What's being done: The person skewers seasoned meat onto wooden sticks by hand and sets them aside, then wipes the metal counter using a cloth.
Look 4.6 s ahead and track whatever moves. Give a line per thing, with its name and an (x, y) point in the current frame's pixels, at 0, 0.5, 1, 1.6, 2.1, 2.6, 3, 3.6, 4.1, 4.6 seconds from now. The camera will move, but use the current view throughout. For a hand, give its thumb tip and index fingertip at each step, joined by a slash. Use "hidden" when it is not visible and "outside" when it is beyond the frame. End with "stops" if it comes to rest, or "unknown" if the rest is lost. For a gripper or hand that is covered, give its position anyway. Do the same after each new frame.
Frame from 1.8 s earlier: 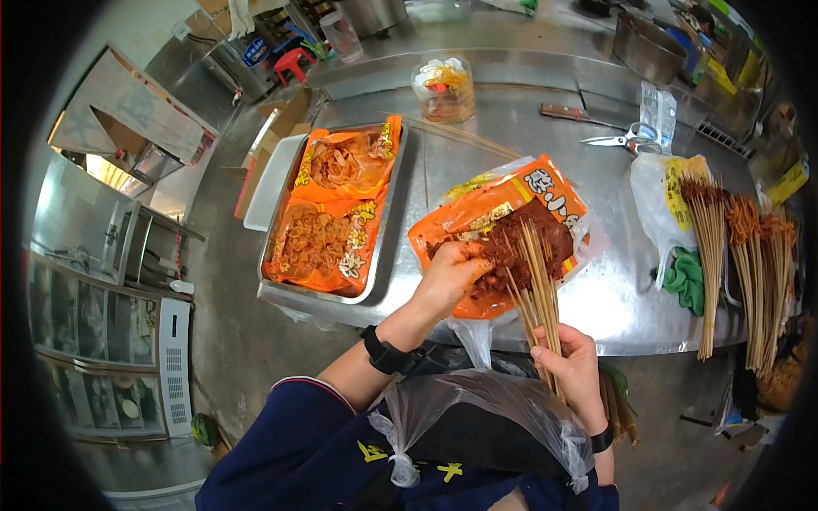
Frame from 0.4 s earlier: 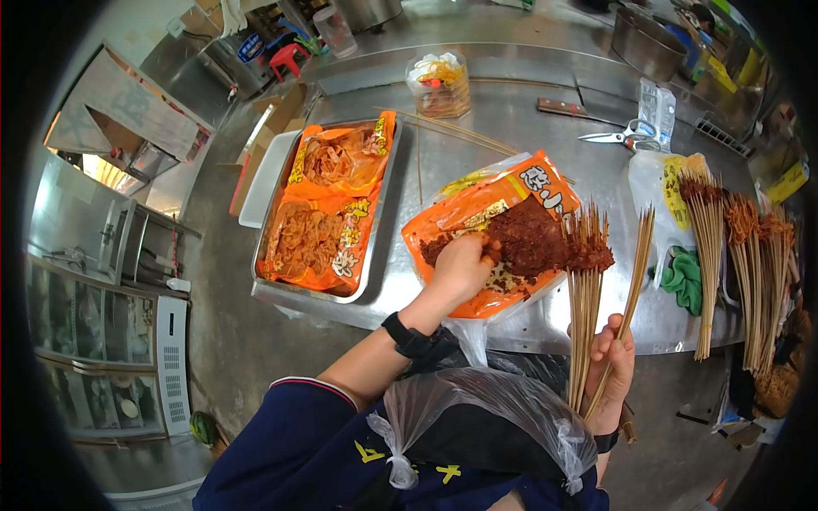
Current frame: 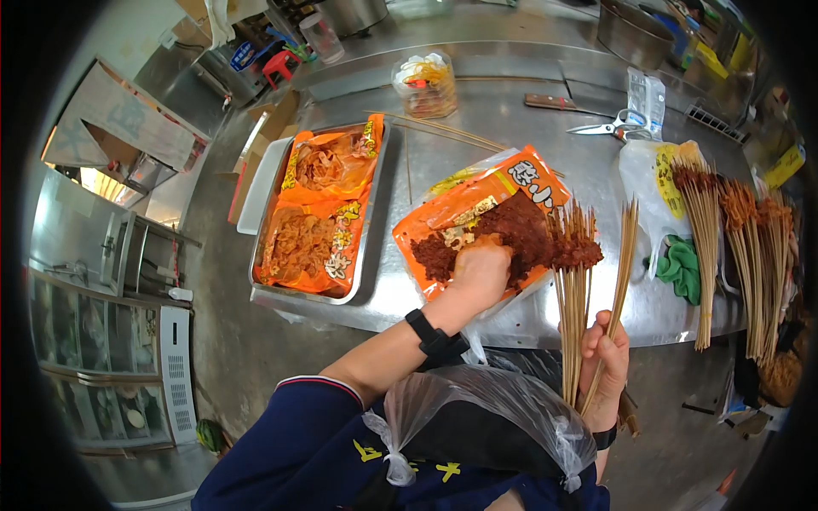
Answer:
bundle of wooden skewers: (580, 304) (547, 299) (522, 297) (520, 299) stops
piece of red seasoned meat: (492, 247) (454, 242) (456, 243) (452, 238) (450, 235) (450, 237) (458, 242) (456, 240) (461, 239) (464, 252)
left hand: (503, 269)/(499, 262) (459, 241)/(467, 228) (457, 243)/(470, 224) (451, 236)/(459, 214) (453, 235)/(460, 213) (455, 237)/(467, 217) (457, 242)/(464, 216) (459, 239)/(469, 221) (463, 234)/(473, 217) (465, 252)/(473, 227)
right hand: (605, 338)/(598, 312) (551, 332)/(544, 311) (519, 345)/(521, 321) (522, 343)/(523, 334) (520, 349)/(522, 339) (520, 344)/(526, 335) (520, 342)/(527, 336) (522, 338)/(527, 331) (522, 341)/(525, 334) (520, 342)/(520, 335)

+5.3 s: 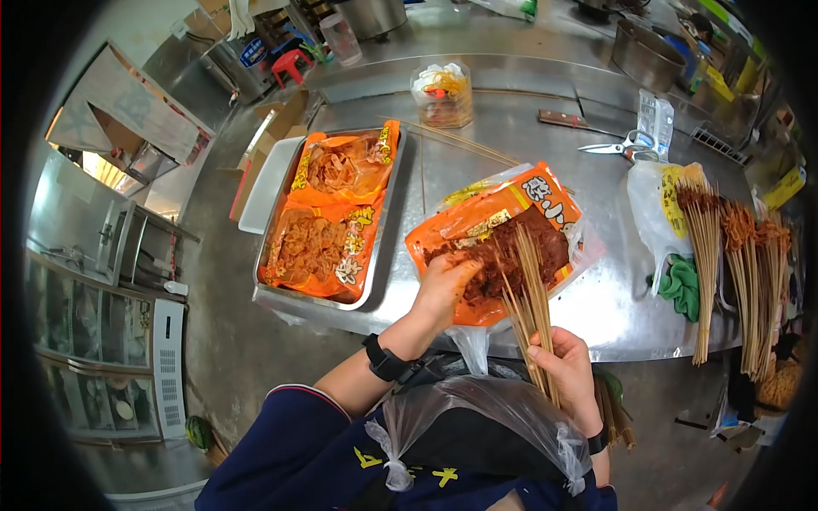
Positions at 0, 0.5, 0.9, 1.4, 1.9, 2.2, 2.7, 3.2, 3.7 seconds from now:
bundle of wooden skewers: (533, 313) (532, 314) (547, 316) (555, 321) (590, 312) (588, 317) (576, 323) stops
piece of red seasoned meat: (482, 259) (494, 277) (495, 274) hidden hidden hidden hidden hidden hidden
left hand: (478, 257)/(488, 248) (487, 277)/(497, 266) (491, 273)/(498, 263) (468, 258)/(477, 251) (480, 273)/(488, 262) (495, 282)/(494, 270) (480, 279)/(479, 275) (468, 268)/(476, 256) (469, 263)/(468, 256)
right hand: (531, 347)/(532, 340) (528, 348)/(530, 340) (556, 345)/(556, 332) (594, 331)/(582, 321) (633, 318)/(623, 313) (629, 328)/(621, 321) (617, 332)/(609, 323) (613, 334)/(604, 325) (618, 338)/(606, 330)

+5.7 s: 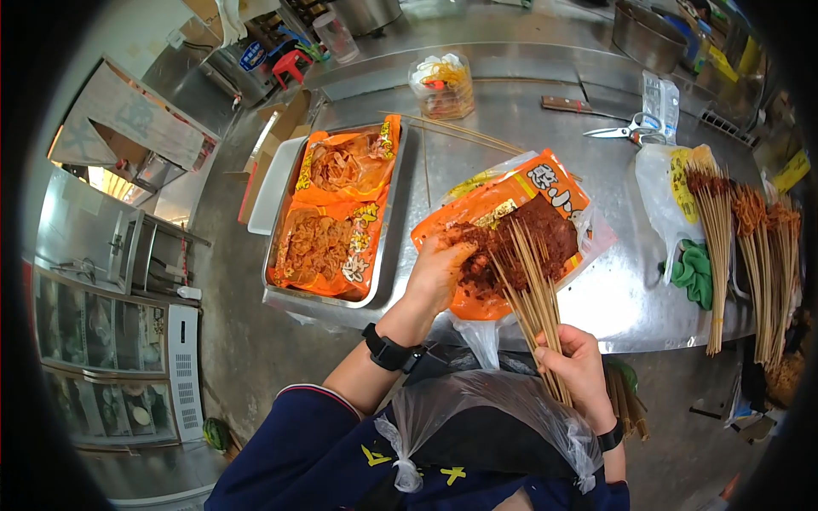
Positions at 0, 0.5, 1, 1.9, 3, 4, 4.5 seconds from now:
bundle of wooden skewers: hidden (538, 309) (535, 309) (533, 309) (533, 308) (569, 309) (583, 312)
piece of red seasoned meat: (469, 240) (475, 248) (474, 248) (470, 241) (499, 274) hidden hidden
left hand: (476, 239)/(482, 218) (478, 246)/(484, 220) (478, 244)/(481, 222) (471, 237)/(481, 219) (495, 269)/(507, 261) (488, 263)/(481, 256) (482, 279)/(478, 271)

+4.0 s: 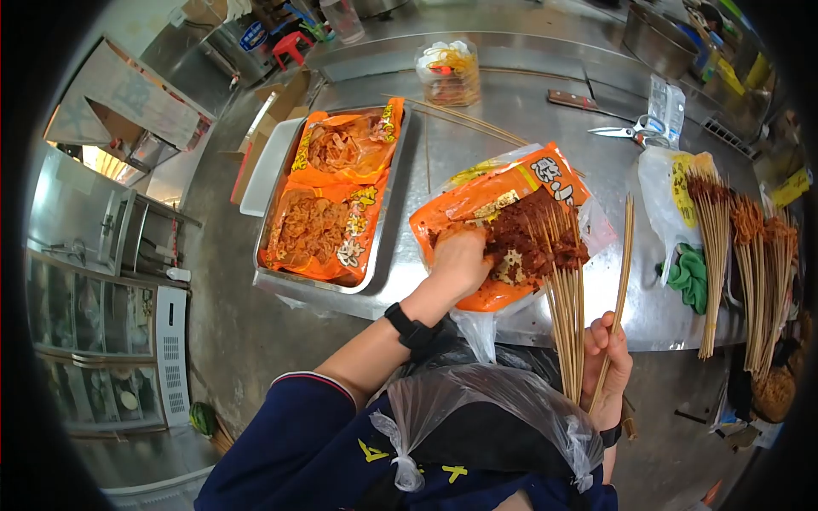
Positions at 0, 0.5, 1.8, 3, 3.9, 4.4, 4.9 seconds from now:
bundle of wooden skewers: (571, 304) (584, 308) (588, 312) (542, 294) stops
piece of red seasoned meat: hidden hidden hidden (448, 221) (468, 223) (471, 227) (483, 239)
left hand: (489, 253)/(482, 245) (481, 269)/(478, 261) (483, 251)/(482, 248) (454, 227)/(462, 207) (471, 225)/(483, 204) (476, 235)/(491, 214) (487, 238)/(494, 211)
right hand: (614, 336)/(604, 316) (629, 340)/(619, 319) (627, 344)/(619, 324) (547, 340)/(541, 321) (534, 338)/(538, 329) stops

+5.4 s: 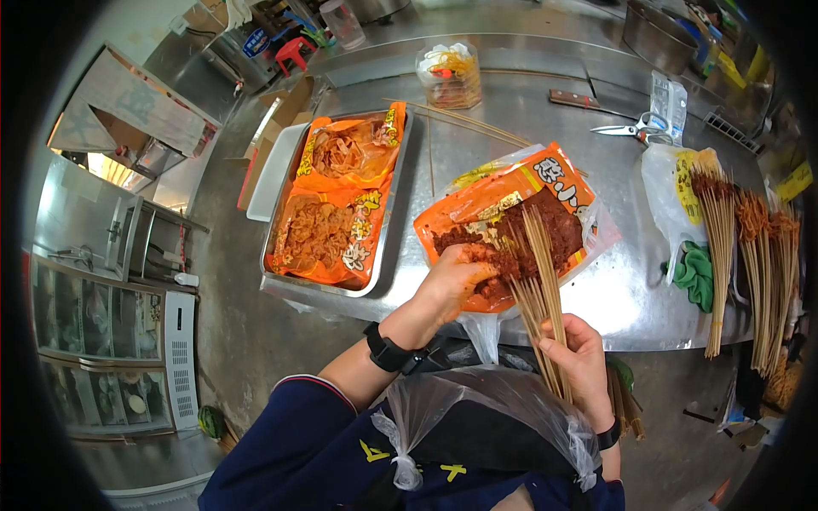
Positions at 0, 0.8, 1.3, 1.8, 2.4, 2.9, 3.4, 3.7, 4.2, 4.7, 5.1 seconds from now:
bundle of wooden skewers: (542, 301) (589, 307) (587, 309) (541, 294) (541, 297) (541, 299) (542, 300) (542, 300) (539, 300) (544, 302) (591, 308)
piece of red seasoned meat: hidden hidden hidden (471, 229) (474, 228) (480, 229) (481, 232) (485, 238) (500, 263) (508, 261) hidden
left hand: (495, 260)/(505, 247) (495, 239)/(491, 237) (484, 246)/(481, 242) (472, 227)/(479, 204) (480, 231)/(487, 206) (480, 225)/(486, 204) (480, 236)/(489, 213) (482, 236)/(488, 210) (495, 261)/(509, 253) (502, 255)/(510, 248) (496, 242)/(502, 229)
right hand: (545, 338)/(545, 323) (624, 337)/(619, 311) (619, 336)/(610, 312) (543, 343)/(544, 322) (541, 340)/(541, 326) unknown

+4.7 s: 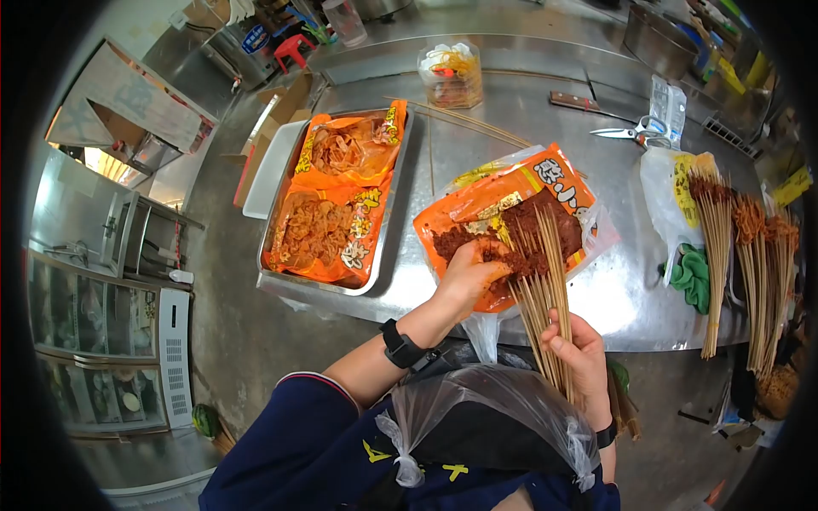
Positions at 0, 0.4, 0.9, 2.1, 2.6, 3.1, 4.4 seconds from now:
bundle of wooden skewers: (544, 301) (591, 308) (589, 312) (534, 298) (537, 299) (538, 300) (602, 310)
piece of red seasoned meat: hidden (501, 232) (497, 216) (472, 218) (479, 219) (501, 256) hidden
left hand: (504, 255)/(511, 248) (497, 241)/(502, 228) (503, 226)/(503, 214) (472, 213)/(485, 202) (480, 221)/(490, 203) (495, 252)/(507, 240) (491, 257)/(490, 249)
right hand: (554, 336)/(553, 308) (622, 331)/(614, 303) (615, 337)/(607, 310) (543, 335)/(542, 334) (545, 338)/(544, 336) (545, 334)/(544, 330) (636, 334)/(635, 309)

